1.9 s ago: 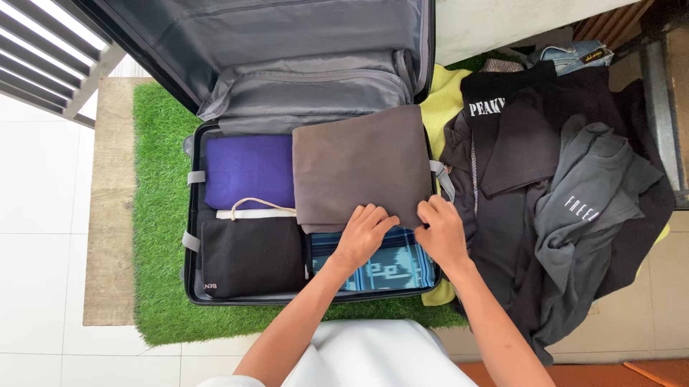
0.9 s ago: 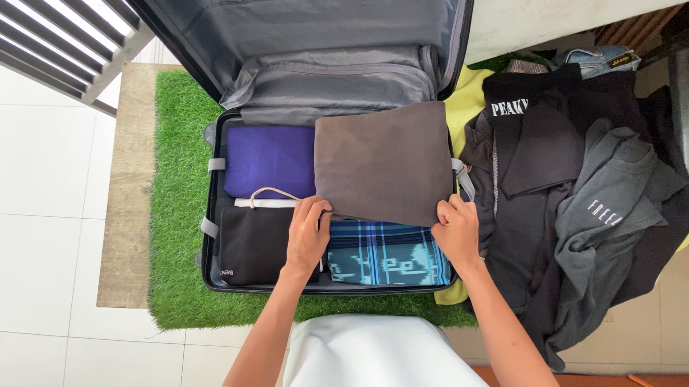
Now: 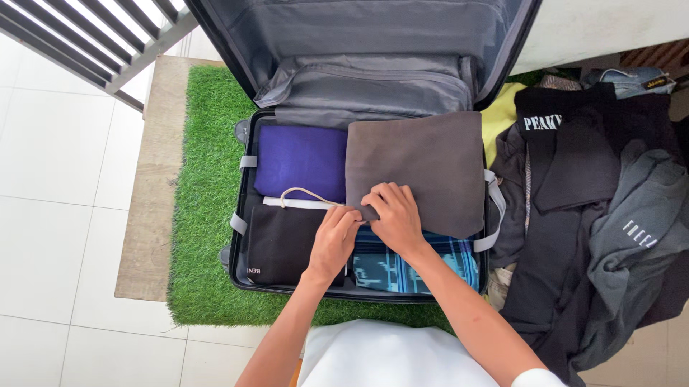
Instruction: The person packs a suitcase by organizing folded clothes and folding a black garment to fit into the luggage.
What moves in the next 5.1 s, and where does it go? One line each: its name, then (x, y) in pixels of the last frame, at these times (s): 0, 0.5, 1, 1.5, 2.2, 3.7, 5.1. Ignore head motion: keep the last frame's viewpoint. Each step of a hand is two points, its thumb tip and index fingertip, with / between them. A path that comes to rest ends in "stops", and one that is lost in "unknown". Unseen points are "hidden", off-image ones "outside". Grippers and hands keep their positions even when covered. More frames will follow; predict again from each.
left hand: (358, 222)/(359, 217) (353, 223)/(355, 219) (333, 209)/(334, 190) (345, 214)/(338, 210) (332, 203)/(324, 201) (368, 222)/(377, 223) (374, 213)/(386, 214)
right hand: (372, 214)/(367, 204) (405, 232)/(397, 223) (406, 238)/(407, 235) (371, 243)/(369, 228) (370, 237)/(366, 222) (426, 235)/(418, 241) (447, 233)/(442, 233)

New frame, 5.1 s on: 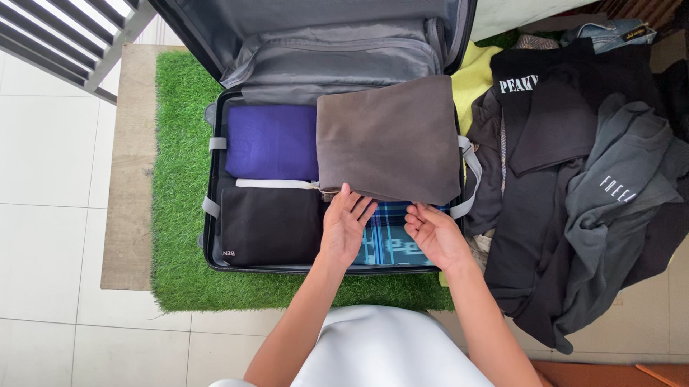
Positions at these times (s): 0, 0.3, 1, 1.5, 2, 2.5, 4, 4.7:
folded brown garment with drawstring: (388, 141) (388, 140) (392, 144) (387, 137) (387, 137) (379, 137) (377, 150) (377, 150)
left hand: (342, 188)/(356, 189) (336, 186)/(353, 186) (338, 218)/(338, 214) (315, 192)/(313, 185) (324, 191)/(308, 158) (322, 100)/(312, 89) (368, 146)/(353, 112) (391, 213)/(380, 179)
right hand: (422, 205)/(416, 205) (425, 203)/(418, 200) (443, 211)/(437, 203) (414, 222)/(418, 205) (401, 229)/(405, 214) (400, 140)/(410, 116) (396, 124)/(410, 93) (417, 245)/(425, 208)

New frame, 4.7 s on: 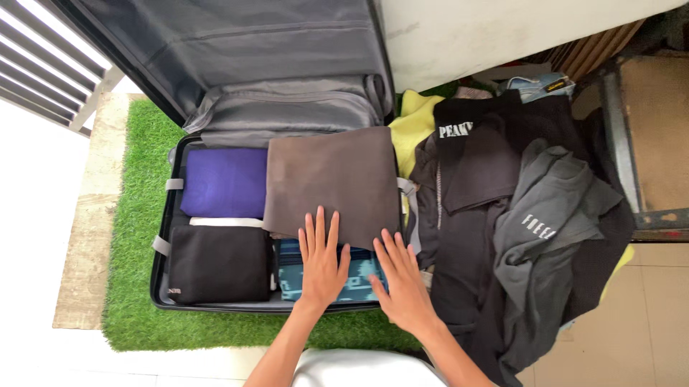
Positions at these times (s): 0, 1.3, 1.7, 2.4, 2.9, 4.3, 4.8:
dark gray printed T-shirt: (544, 234) (533, 235) (508, 245) (476, 245) (279, 241) (278, 243) (286, 270)
left hand: (346, 244)/(334, 212) (524, 293)/(484, 251) (450, 268)/(444, 262) (426, 291)/(432, 273) (268, 246)/(301, 231) (224, 240)/(214, 232) (193, 271)/(185, 267)
right hand: (370, 276)/(376, 240) (505, 301)/(511, 289) (464, 318)/(467, 315) (466, 241)/(468, 222) (265, 263)/(262, 233) (368, 248)/(367, 237) (405, 276)/(408, 273)

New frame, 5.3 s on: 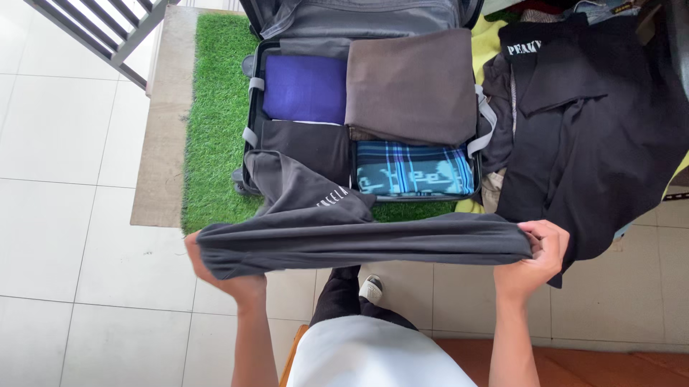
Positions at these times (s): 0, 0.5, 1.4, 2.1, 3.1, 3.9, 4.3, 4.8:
dark gray printed T-shirt: (355, 234) (284, 295) (361, 214) (369, 135) (371, 124) (378, 124) (371, 136) (367, 135)
left hand: (220, 232)/(220, 234) (136, 378)/(156, 305) (192, 183)/(176, 173) (288, 71)/(257, 42) (271, 29)/(261, 16) (438, 176)/(446, 155) (449, 224)/(459, 210) (460, 239)/(455, 233)
right hand: (507, 224)/(521, 226) (458, 283)/(440, 259) (508, 195)/(514, 191) (483, 100)/(506, 80) (489, 55)/(493, 50) (463, 145)/(483, 121) (483, 206)/(500, 195) (488, 209)/(484, 220)

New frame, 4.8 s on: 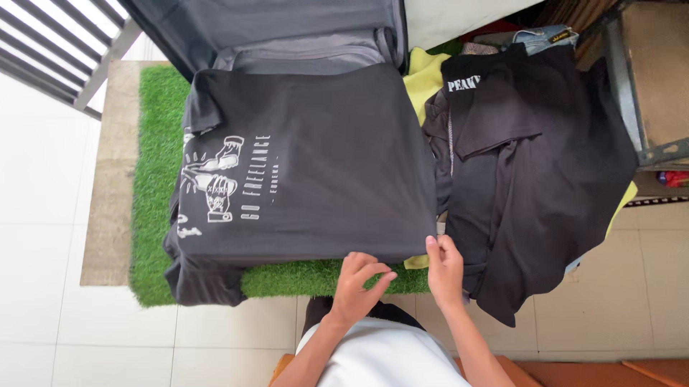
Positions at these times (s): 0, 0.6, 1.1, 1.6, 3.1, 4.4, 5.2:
dark gray printed T-shirt: (307, 172) (312, 179) (306, 184) (319, 186) (316, 175) (300, 166) (321, 173)
left hand: (393, 277)/(387, 271) (299, 267)/(299, 257) (275, 290)/(284, 274) (228, 302)/(241, 291) (197, 271)/(181, 262) (173, 118)/(157, 106) (199, 237)/(194, 225)
right hand: (430, 239)/(428, 249) (428, 263)/(435, 259) (391, 245)/(382, 233) (456, 280)/(470, 279) (241, 310)/(257, 321) (195, 96)/(195, 86) (269, 221)/(263, 215)

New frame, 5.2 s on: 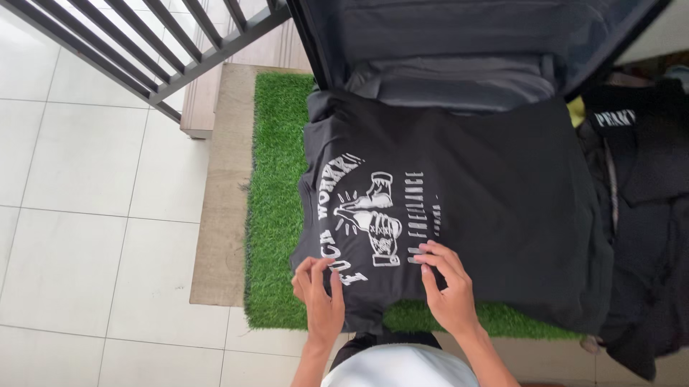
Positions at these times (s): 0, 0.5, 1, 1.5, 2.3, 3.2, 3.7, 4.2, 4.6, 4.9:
dark gray printed T-shirt: (447, 210) (447, 210) (452, 212) (453, 233) (461, 230) (454, 181) (462, 181) (462, 181) (448, 182) (460, 190)
left hand: (337, 274)/(333, 261) (406, 311)/(404, 296) (391, 309)/(400, 297) (324, 329)/(334, 302) (315, 304)/(321, 287) (364, 208)/(337, 201) (420, 223)/(411, 219) (447, 233)/(442, 204) stops
right hand: (424, 267)/(418, 260) (432, 319)/(433, 297) (468, 297)/(458, 281) (587, 325)/(577, 303) (619, 313)/(606, 302) (558, 209)/(565, 200) (463, 233)/(465, 206) (555, 235)/(568, 212) (555, 257)/(539, 271) (588, 245)/(570, 240)

